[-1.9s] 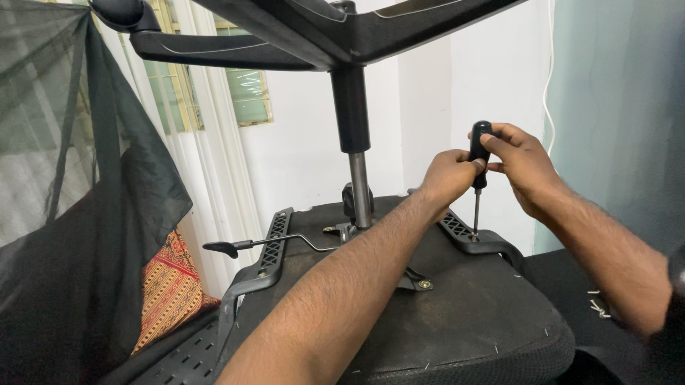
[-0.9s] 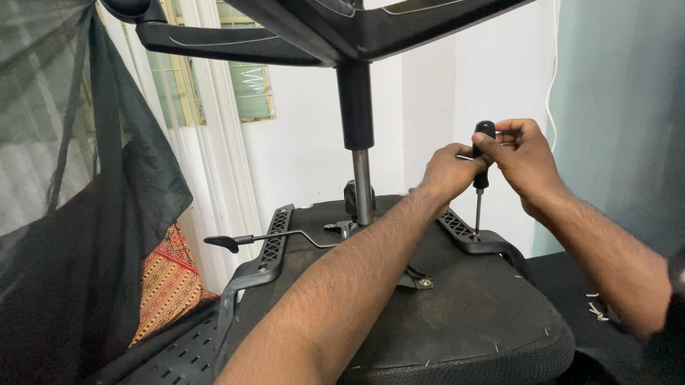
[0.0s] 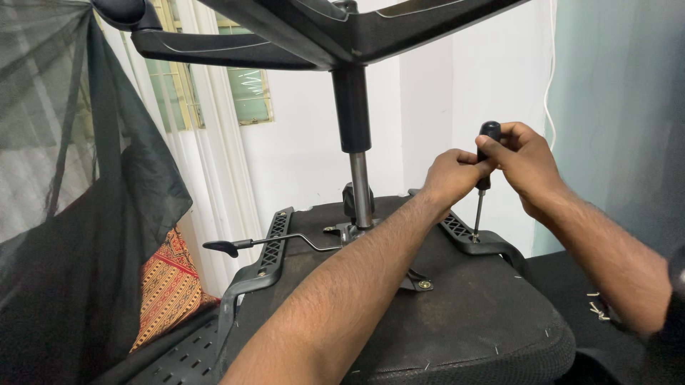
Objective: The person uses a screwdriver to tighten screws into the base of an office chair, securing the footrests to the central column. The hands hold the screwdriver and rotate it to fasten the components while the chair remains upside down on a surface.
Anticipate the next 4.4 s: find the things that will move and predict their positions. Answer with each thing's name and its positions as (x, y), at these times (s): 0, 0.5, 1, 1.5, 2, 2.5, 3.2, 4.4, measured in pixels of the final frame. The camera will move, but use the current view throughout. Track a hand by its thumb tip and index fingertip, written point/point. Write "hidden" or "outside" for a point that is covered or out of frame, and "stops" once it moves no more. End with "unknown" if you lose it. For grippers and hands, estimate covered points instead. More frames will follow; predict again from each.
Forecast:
black-handled screwdriver: (484, 179) (490, 178) (489, 179) (490, 177) (500, 157) (477, 188) (451, 177) (418, 200)
long metal screw: (474, 237) (474, 237) (474, 240) (475, 237) hidden hidden (374, 316) (374, 316)
left hand: (490, 165)/(477, 168) (493, 177)/(482, 176) (474, 244)/(466, 237) (479, 237)/(466, 238) (465, 217)/(460, 220) (446, 271)/(441, 272) (428, 254)/(423, 254) (352, 215)/(361, 228)
right hand: (483, 141)/(486, 138) (482, 143)/(498, 137) (500, 138)/(495, 131) (502, 137)/(495, 130) (529, 114)/(524, 111) (485, 142)/(483, 141) (454, 146)/(459, 136) (417, 162)/(422, 157)

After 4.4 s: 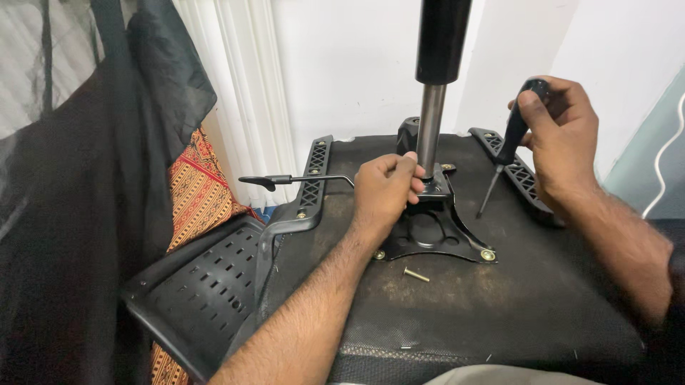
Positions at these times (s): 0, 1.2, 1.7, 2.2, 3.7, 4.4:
black-handled screwdriver: (507, 152) (330, 141) (310, 146) (306, 146) stops
left hand: (412, 158)/(420, 176) (331, 156)/(331, 167) (313, 156)/(316, 166) (309, 156)/(313, 165) (311, 150)/(300, 148) (306, 131)/(305, 129)
right hand: (526, 98)/(532, 89) (329, 94)/(339, 75) (302, 106)/(311, 85) (297, 104)/(308, 84) (296, 111)/(290, 91) (303, 88)/(295, 80)

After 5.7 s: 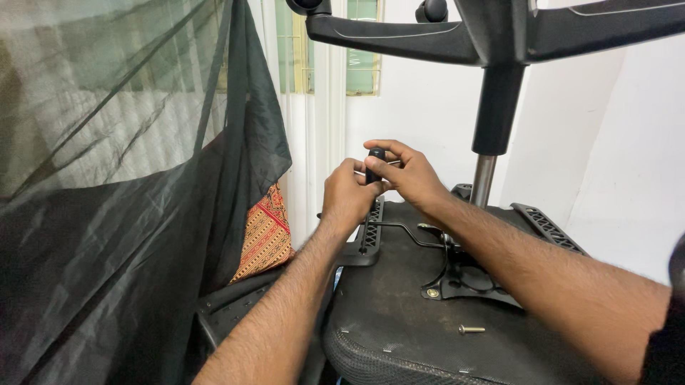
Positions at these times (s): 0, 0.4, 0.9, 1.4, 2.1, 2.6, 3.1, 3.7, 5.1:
left hand: (388, 186)/(365, 174) (383, 179)/(364, 174) (376, 177)/(367, 166) (390, 181)/(359, 170) (380, 181)/(367, 175) (394, 182)/(362, 173) (376, 184)/(374, 181) (387, 188)/(361, 177) (369, 174)/(357, 163)
right hand: (368, 161)/(365, 146) (370, 164)/(370, 148) (374, 160)/(371, 146) (371, 162)/(371, 150) (368, 162)/(368, 150) (371, 162)/(374, 150) (385, 160)/(377, 149) (372, 161)/(373, 150) (374, 159)/(366, 149)

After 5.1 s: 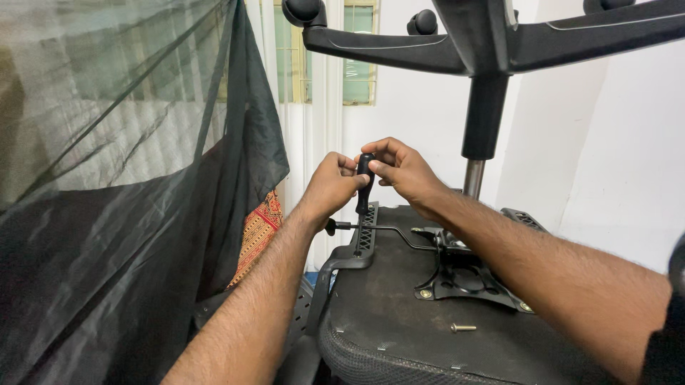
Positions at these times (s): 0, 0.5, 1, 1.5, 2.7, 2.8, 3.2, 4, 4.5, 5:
left hand: (366, 178)/(354, 167) (373, 183)/(355, 175) (374, 176)/(369, 169) (367, 179)/(360, 168) (366, 182)/(361, 178) (370, 181)/(356, 178) (382, 183)/(351, 172) (378, 190)/(354, 185) (379, 189)/(353, 184) (372, 185)/(366, 177)

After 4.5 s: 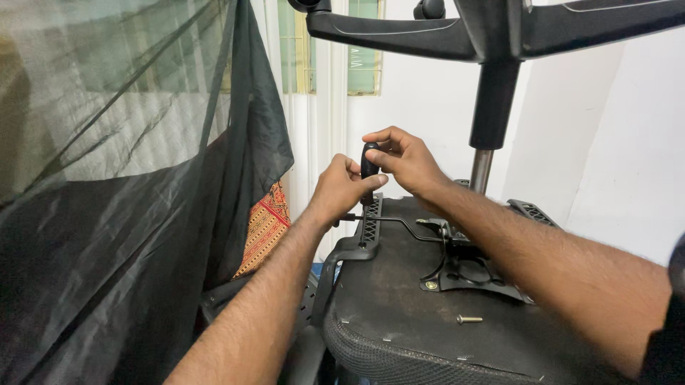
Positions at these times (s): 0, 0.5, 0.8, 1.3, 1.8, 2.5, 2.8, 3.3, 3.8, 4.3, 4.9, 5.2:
left hand: (382, 181)/(357, 176) (375, 177)/(369, 169) (384, 179)/(355, 169) (388, 177)/(379, 176) (384, 183)/(362, 174) (385, 174)/(373, 168) (376, 178)/(375, 173) (389, 182)/(359, 166) (380, 179)/(383, 178) (384, 186)/(360, 178) (388, 180)/(382, 177) (378, 184)/(375, 176)

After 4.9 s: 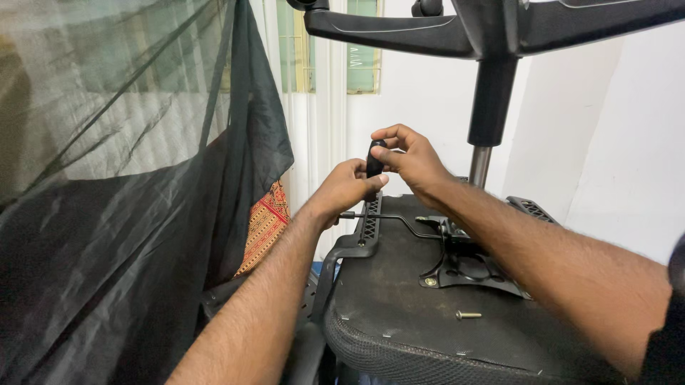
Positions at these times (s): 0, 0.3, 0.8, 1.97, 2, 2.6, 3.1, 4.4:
left hand: (387, 178)/(381, 175) (378, 182)/(374, 174) (391, 184)/(359, 169) (391, 182)/(367, 176) (390, 180)/(369, 177) (378, 184)/(360, 180) (380, 176)/(379, 173) (385, 181)/(361, 171)

